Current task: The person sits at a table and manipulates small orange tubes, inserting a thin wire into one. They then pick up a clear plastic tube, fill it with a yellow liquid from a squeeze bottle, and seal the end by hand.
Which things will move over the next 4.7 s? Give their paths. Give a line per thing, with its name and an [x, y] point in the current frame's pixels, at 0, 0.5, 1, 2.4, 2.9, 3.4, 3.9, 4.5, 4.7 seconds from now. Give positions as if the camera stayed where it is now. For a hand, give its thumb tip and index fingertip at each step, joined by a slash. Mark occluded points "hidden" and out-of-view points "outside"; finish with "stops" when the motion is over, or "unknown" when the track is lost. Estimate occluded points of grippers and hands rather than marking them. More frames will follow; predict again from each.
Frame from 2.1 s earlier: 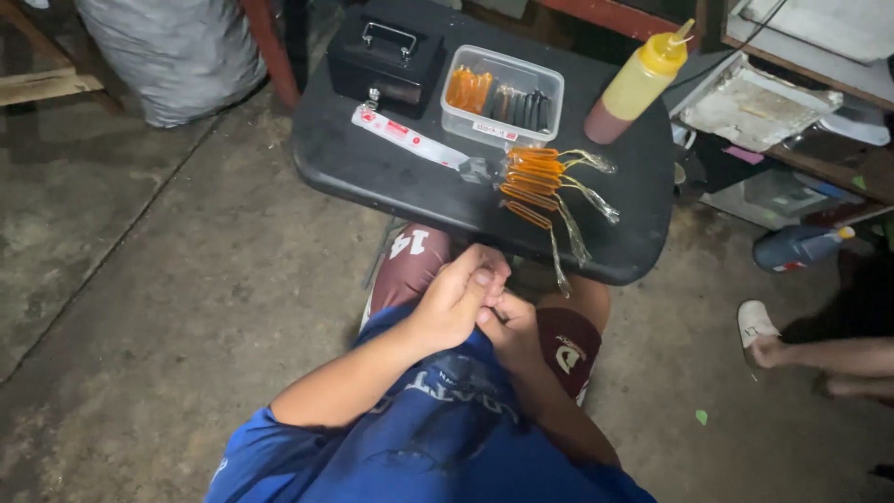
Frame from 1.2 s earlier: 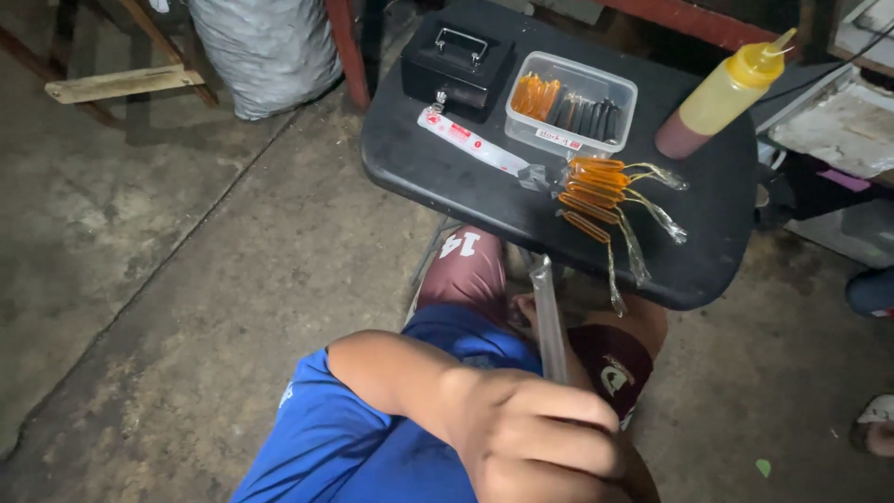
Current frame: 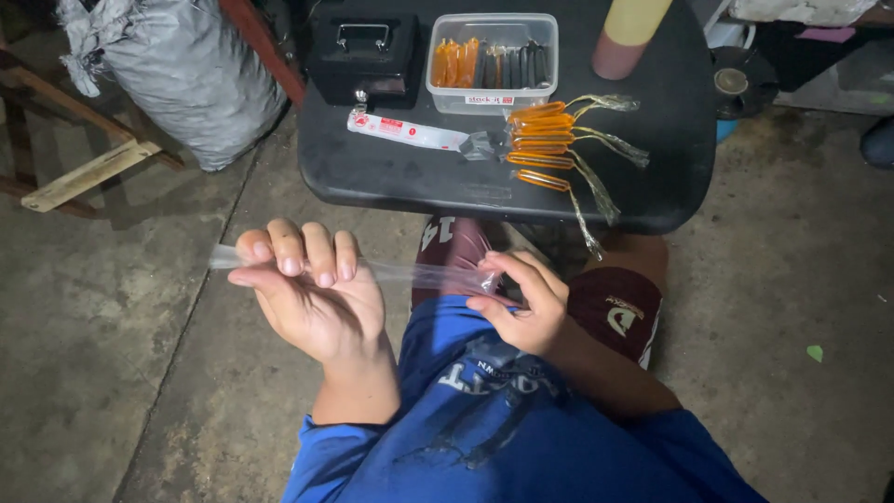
yellow squeeze bottle: [630, 28] [630, 28] [630, 28] [630, 28] [630, 28] [645, 5] [601, 48] [575, 134] [587, 132]
clear plastic tube sleeve: [366, 270] [356, 266] [351, 264] [358, 332] [383, 284] [422, 271] [463, 198] [479, 219] [481, 219]
left hand: [237, 273]/[269, 262] [222, 264]/[252, 254] [215, 258]/[248, 251] outside/[468, 461] [438, 432]/[452, 427] [418, 278]/[428, 258] [467, 219]/[462, 204] [481, 222]/[477, 213] [484, 225]/[474, 217]
right hand: [468, 295]/[490, 256] [491, 285]/[486, 294] [487, 288]/[489, 301] [534, 271]/[530, 278] [544, 264]/[542, 261] [627, 27]/outside [587, 72]/[631, 5] [567, 157]/[574, 116] [573, 153]/[577, 115]

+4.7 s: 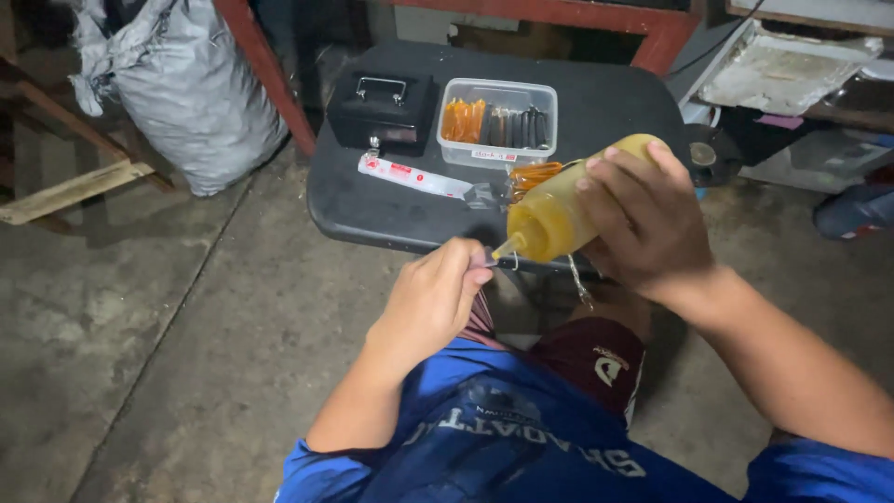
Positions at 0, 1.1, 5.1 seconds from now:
yellow squeeze bottle: [584, 200] [614, 153] hidden
clear plastic tube sleeve: [486, 267] [483, 286] [502, 292]
left hand: [489, 272]/[479, 264] [505, 246]/[511, 252] [539, 125]/[513, 142]
right hand: [568, 214]/[575, 184] [540, 207]/[520, 201] unknown

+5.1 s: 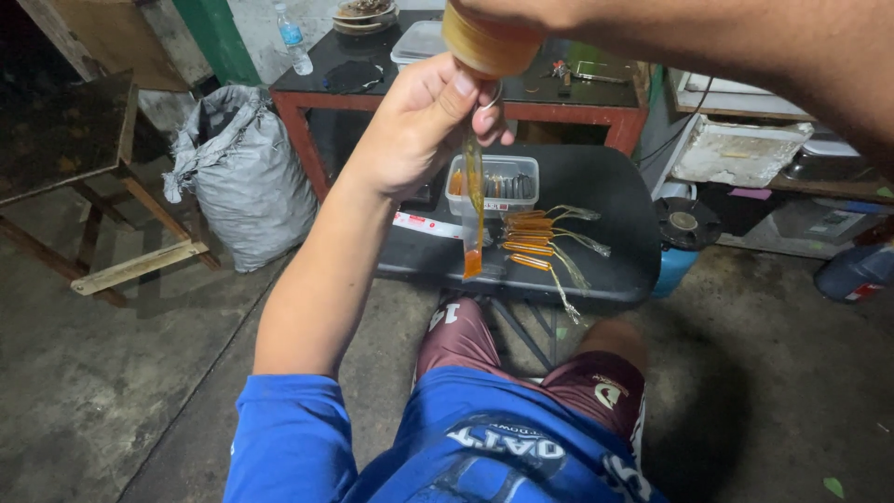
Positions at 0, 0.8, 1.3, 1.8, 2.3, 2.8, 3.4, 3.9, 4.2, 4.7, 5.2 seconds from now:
yellow squeeze bottle: hidden hidden [560, 137] [582, 143] [582, 155] stops
clear plastic tube sleeve: [472, 189] [467, 188] [491, 196] [473, 210] [468, 211] [475, 239] [491, 250] [499, 247] [506, 243] [505, 244] [499, 247]
left hand: [475, 85]/[472, 109] [479, 103]/[484, 128] [493, 166]/[491, 185] [475, 169]/[484, 179] [476, 174]/[488, 182] [477, 188]/[490, 197] [498, 197]/[510, 210] [488, 196]/[518, 188] [499, 201]/[500, 182] [495, 183]/[500, 189] [509, 196]/[518, 204]

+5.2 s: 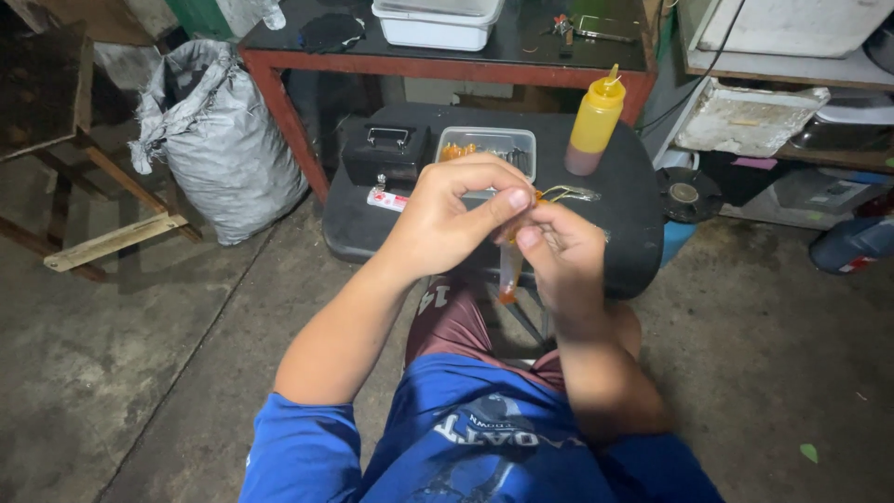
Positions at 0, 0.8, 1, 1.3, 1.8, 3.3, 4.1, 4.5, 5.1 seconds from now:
clear plastic tube sleeve: [510, 249] [494, 250] [486, 249] [476, 237] [466, 229] [474, 227] [470, 227] [460, 218] [461, 244]
left hand: [525, 192]/[536, 201] [515, 188]/[529, 201] [500, 168]/[515, 186] [491, 155]/[505, 172] [474, 140]/[493, 162] [483, 143]/[499, 164] [471, 134]/[486, 165] [457, 127]/[474, 159] [479, 178]/[483, 205]
right hand: [517, 226]/[508, 217] [503, 213]/[499, 239] [486, 216]/[484, 242] [478, 226]/[475, 248] [465, 242]/[454, 257] [478, 190]/[467, 216] [471, 231]/[454, 251] [465, 245]/[445, 257] [454, 274]/[461, 242]

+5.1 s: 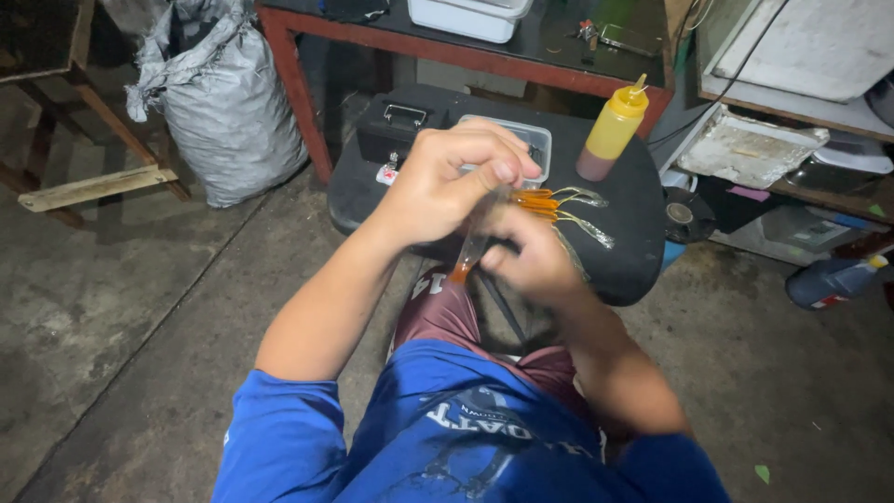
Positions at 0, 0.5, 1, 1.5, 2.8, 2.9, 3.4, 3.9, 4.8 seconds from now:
clear plastic tube sleeve: [481, 228] [490, 226] [493, 215] [482, 211] [474, 222] [477, 213] [475, 207] [468, 200] [478, 212]
left hand: [518, 161]/[515, 189] [512, 139]/[521, 162] [506, 124]/[518, 149] [498, 114]/[513, 139] [496, 121]/[512, 146] [492, 110]/[507, 141] [495, 111]/[508, 142] [483, 97]/[499, 133] [497, 120]/[511, 145]
right hand: [466, 259]/[475, 228] [491, 180]/[479, 206] [485, 219]/[476, 240] [469, 243]/[460, 269] [472, 200]/[468, 232] [464, 209]/[465, 244] [463, 228]/[447, 249] [457, 243]/[433, 260] [476, 179]/[481, 212]

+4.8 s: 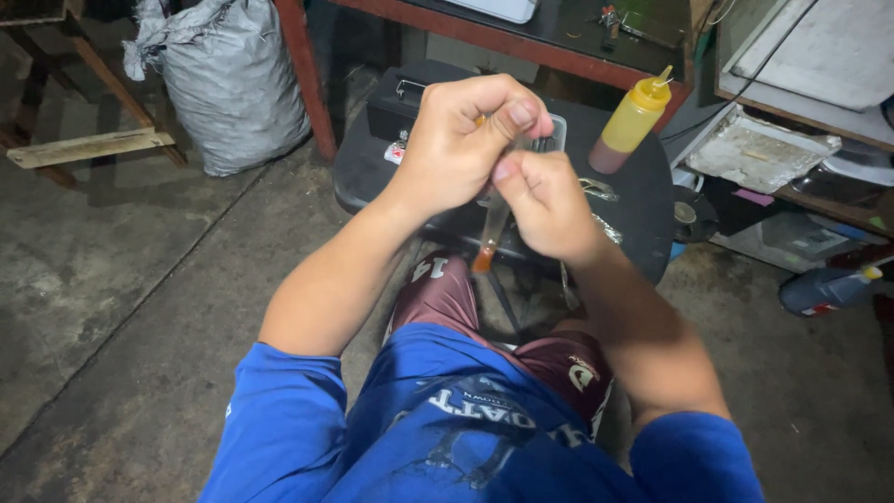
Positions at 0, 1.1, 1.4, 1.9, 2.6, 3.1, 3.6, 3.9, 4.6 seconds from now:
clear plastic tube sleeve: [500, 198] [494, 190] [496, 193] [609, 183] [599, 200] [575, 211] [544, 257] [501, 323] [492, 327]
left hand: [536, 102]/[542, 130] [536, 87]/[542, 124] [534, 85]/[550, 116] [506, 238]/[540, 261] [505, 272]/[519, 235] [505, 265]/[497, 239] [505, 293]/[503, 281] [488, 324]/[496, 336] [488, 337]/[486, 325]
right hand: [498, 164]/[499, 199] [472, 225]/[452, 239] [473, 241]/[447, 253] [554, 218]/[506, 221] [552, 204]/[506, 211] [542, 211]/[497, 217] [532, 248]/[492, 245] [518, 297]/[483, 293] [507, 304]/[478, 296]

